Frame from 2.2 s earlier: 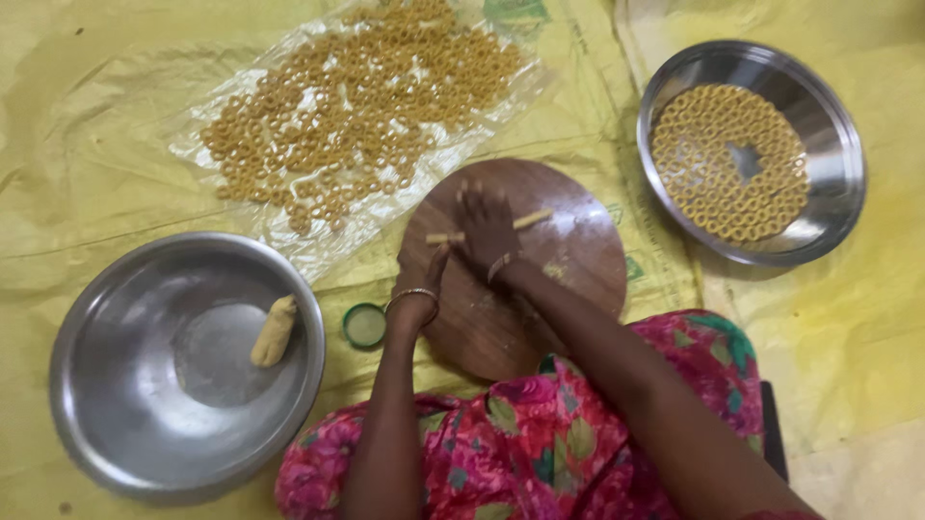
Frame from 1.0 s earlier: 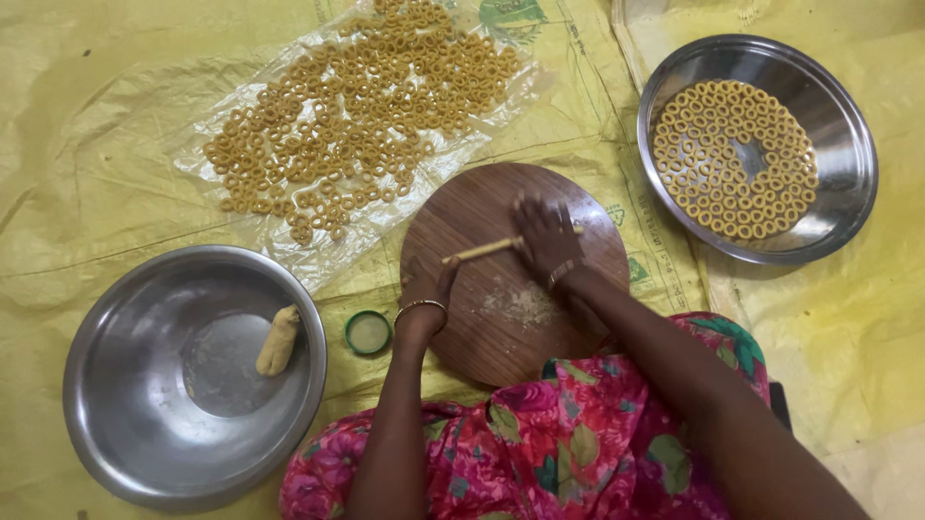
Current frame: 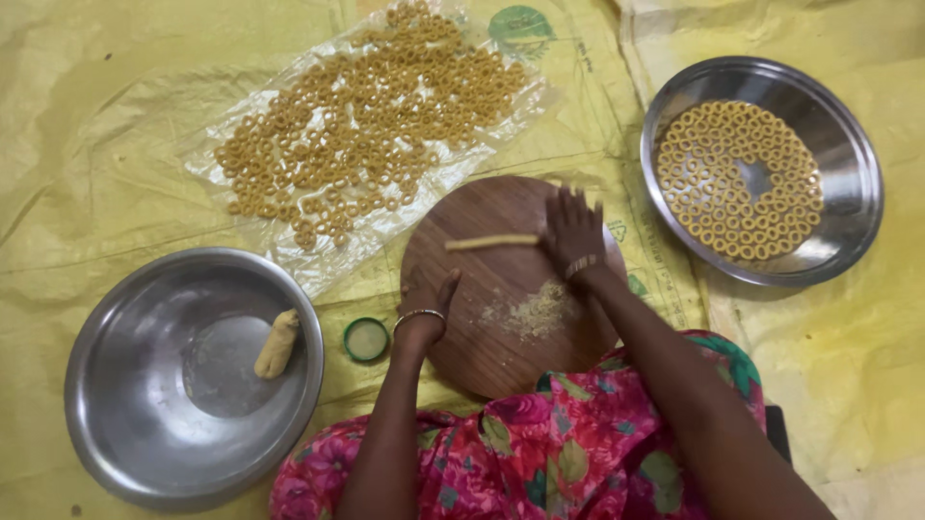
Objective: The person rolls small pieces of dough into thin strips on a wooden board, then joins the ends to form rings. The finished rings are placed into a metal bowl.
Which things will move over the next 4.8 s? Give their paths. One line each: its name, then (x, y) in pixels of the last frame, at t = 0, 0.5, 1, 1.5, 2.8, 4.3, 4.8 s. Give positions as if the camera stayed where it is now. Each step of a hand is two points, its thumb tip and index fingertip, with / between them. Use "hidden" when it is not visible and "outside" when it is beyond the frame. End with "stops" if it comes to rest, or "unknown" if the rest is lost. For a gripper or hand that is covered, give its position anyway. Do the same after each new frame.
long dough strip: (517, 240) (533, 266) (545, 270) (552, 272) (540, 265) stops
left hand: (459, 274)/(411, 265) (485, 269)/(487, 265) (532, 271)/(532, 265) (534, 266)/(530, 263) (473, 266)/(461, 240) (513, 289)/(514, 279) (501, 285)/(507, 269)
right hand: (538, 231)/(550, 192) (563, 275)/(558, 262) (563, 277)/(557, 261) (557, 277)/(560, 268) (570, 250)/(570, 241) (576, 264)/(570, 252) (579, 268)/(571, 252)

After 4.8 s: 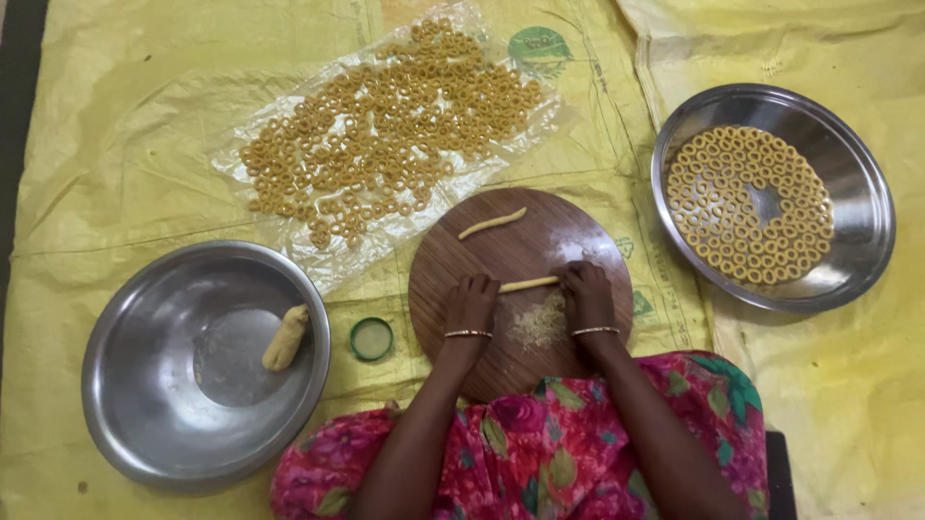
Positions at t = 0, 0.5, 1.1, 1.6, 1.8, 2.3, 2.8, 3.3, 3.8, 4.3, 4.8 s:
long dough strip: (528, 285) (512, 255) (512, 275) (507, 280) (508, 279) (505, 281) (502, 275) (501, 260) (499, 265) (502, 274) (499, 274)
left hand: (489, 300)/(496, 285) (456, 317)/(441, 287) (449, 307)/(438, 289) (448, 304)/(436, 289) (449, 304)/(437, 293) (451, 304)/(438, 294) (450, 305)/(436, 291) (447, 300)/(433, 290) (444, 296)/(430, 284) (438, 289)/(428, 278) (418, 266)/(412, 257)
right hand: (567, 287)/(558, 271) (513, 272)/(524, 233) (530, 294)/(544, 256) (573, 271)/(564, 255) (554, 283)/(557, 264) (537, 308)/(541, 274) (520, 301)/(526, 260) (482, 279)/(487, 240) (465, 286)/(479, 244) (459, 304)/(468, 261) (456, 305)/(458, 265)

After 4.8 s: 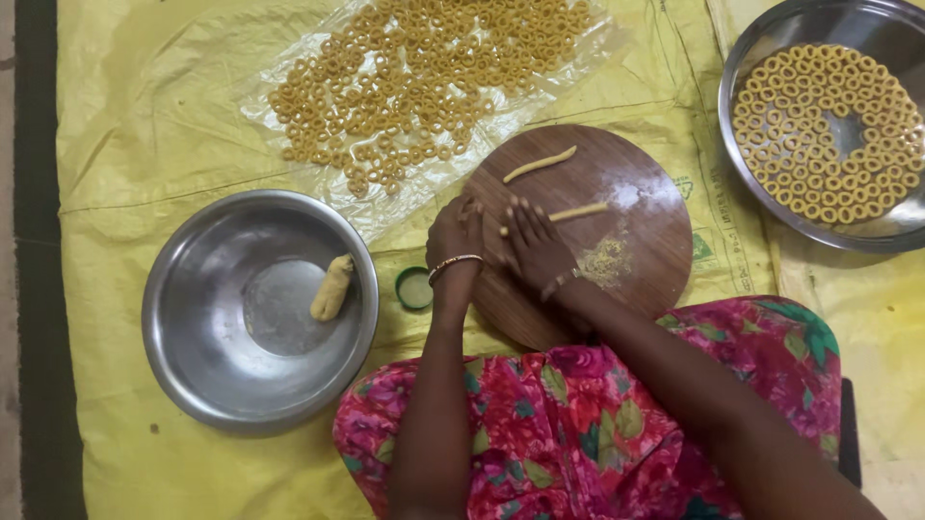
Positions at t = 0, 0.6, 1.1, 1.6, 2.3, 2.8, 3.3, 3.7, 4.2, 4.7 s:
long dough strip: (555, 218) (546, 217) (545, 223) (546, 241) (541, 221) (541, 221) (541, 225) (541, 232) (548, 235) (548, 236)
left hand: (478, 207)/(468, 198) (467, 200)/(455, 186) (463, 198)/(453, 184) (462, 197)/(452, 183) (461, 200)/(452, 186) (464, 197)/(455, 184) (464, 198)/(455, 186) (468, 199)/(458, 186) stops
right hand: (507, 250)/(510, 208) (487, 247)/(491, 205) (483, 255)/(483, 215) (489, 295)/(484, 252) (478, 253)/(474, 212) (484, 248)/(481, 208) (487, 256)/(486, 216) (495, 267)/(493, 226) (501, 270)/(499, 229) (503, 274)/(503, 232)

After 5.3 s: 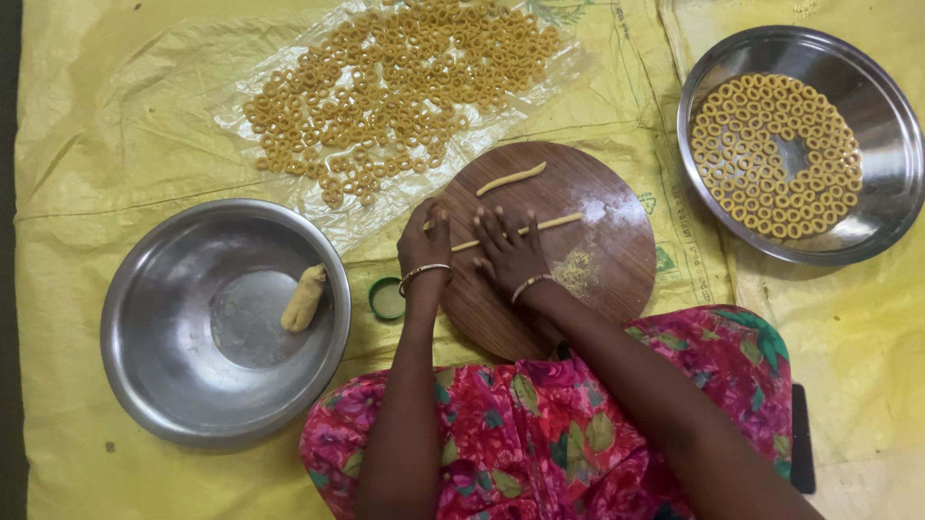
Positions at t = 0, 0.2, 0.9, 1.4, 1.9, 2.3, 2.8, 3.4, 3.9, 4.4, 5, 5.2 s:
long dough strip: (517, 231) (521, 240) (523, 247) (526, 249) (528, 248) (533, 247) (533, 242) (531, 248) (530, 225) (535, 230) (536, 218) (537, 219)
right hand: (478, 260)/(477, 220) (488, 283)/(486, 240) (492, 292)/(490, 249) (501, 293)/(501, 251) (509, 289)/(508, 248) (519, 291)/(520, 249) (517, 285)/(521, 237) (529, 299)/(531, 252) (515, 258)/(508, 218) (521, 273)/(521, 233) (526, 241)/(535, 201) (525, 242)/(539, 202)

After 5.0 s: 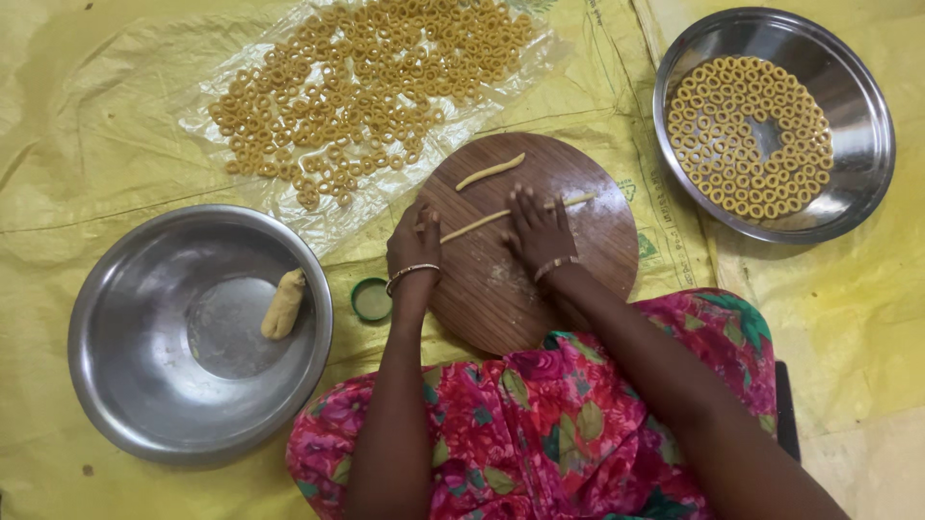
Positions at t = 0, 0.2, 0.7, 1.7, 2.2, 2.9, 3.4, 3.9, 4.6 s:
long dough strip: (515, 212) (515, 214) (518, 208) (527, 223) (516, 203) (525, 187) (524, 184) (529, 184) (542, 182)
left hand: (436, 216)/(423, 203) (434, 215)/(420, 203) (430, 216)/(418, 204) (458, 249)/(453, 235) (456, 235)/(450, 229) (477, 238)/(483, 250) (492, 238)/(492, 237) (503, 235)/(501, 233) (512, 244)/(510, 241)
right hand: (505, 236)/(512, 196) (505, 237)/(516, 196) (512, 229)/(523, 188) (589, 217)/(584, 200) (584, 178)/(578, 174) (504, 254)/(502, 247) (523, 258)/(518, 251) (527, 246)/(524, 234) (526, 246)/(522, 239)

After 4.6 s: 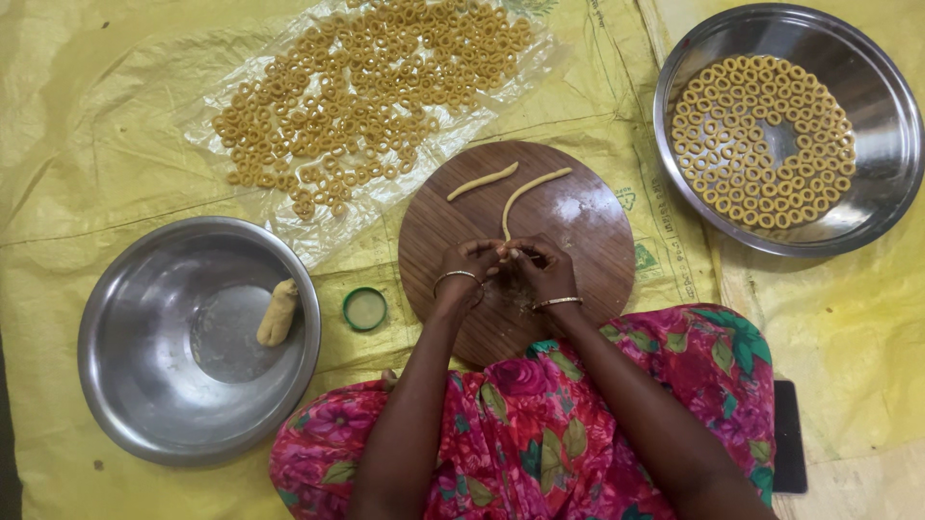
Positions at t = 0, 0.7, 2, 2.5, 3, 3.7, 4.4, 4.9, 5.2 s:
long dough strip: (525, 188) (525, 188) (525, 188) (525, 188) (535, 188) (541, 216) stops
small dough ring: (503, 251) (501, 257) (507, 251) (507, 251) (468, 241) (462, 240) hidden hidden hidden
left hand: (501, 250)/(501, 246) (497, 251)/(492, 245) (501, 247)/(500, 237) (499, 247)/(498, 233) (460, 235)/(460, 232) (472, 232)/(488, 240) (503, 240)/(498, 227) (504, 237)/(505, 235) (510, 243)/(506, 239)
right hand: (512, 252)/(508, 245) (510, 259)/(508, 248) (520, 245)/(516, 239) (520, 247)/(517, 238) (491, 263)/(487, 242) (489, 280)/(487, 262) (520, 249)/(520, 241) stops

